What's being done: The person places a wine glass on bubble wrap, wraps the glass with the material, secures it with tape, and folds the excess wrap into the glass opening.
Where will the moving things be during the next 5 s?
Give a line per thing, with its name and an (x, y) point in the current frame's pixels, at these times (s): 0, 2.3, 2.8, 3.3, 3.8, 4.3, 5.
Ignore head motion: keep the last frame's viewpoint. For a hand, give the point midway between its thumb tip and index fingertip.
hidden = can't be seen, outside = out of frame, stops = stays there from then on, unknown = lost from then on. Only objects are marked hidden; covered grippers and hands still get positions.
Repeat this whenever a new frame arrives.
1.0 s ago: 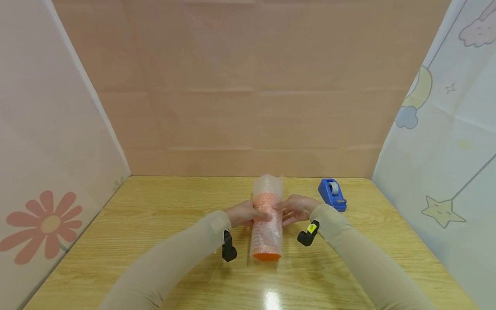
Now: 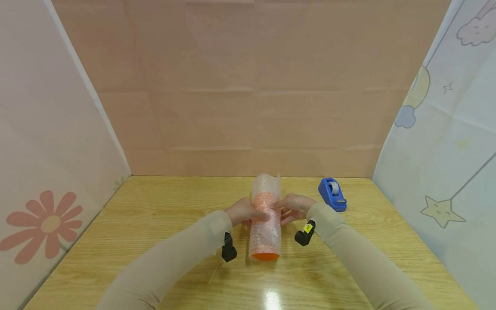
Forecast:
right hand: (277, 210) (278, 209) (278, 208) (278, 209) (292, 193) (344, 190) (344, 206)

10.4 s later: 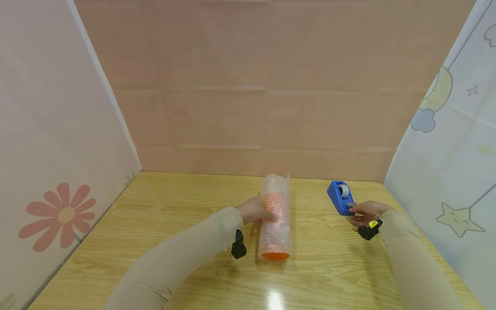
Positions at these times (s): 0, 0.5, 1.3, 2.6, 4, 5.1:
strip of clear tape: (357, 213) (351, 215) (342, 219) (282, 192) (278, 200) (276, 200)

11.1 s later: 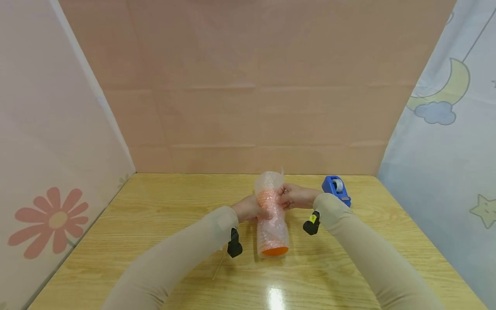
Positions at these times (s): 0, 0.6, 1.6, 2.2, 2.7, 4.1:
orange wine glass in bubble wrap: hidden (274, 215) (274, 214) (274, 214) (273, 198) (274, 186)

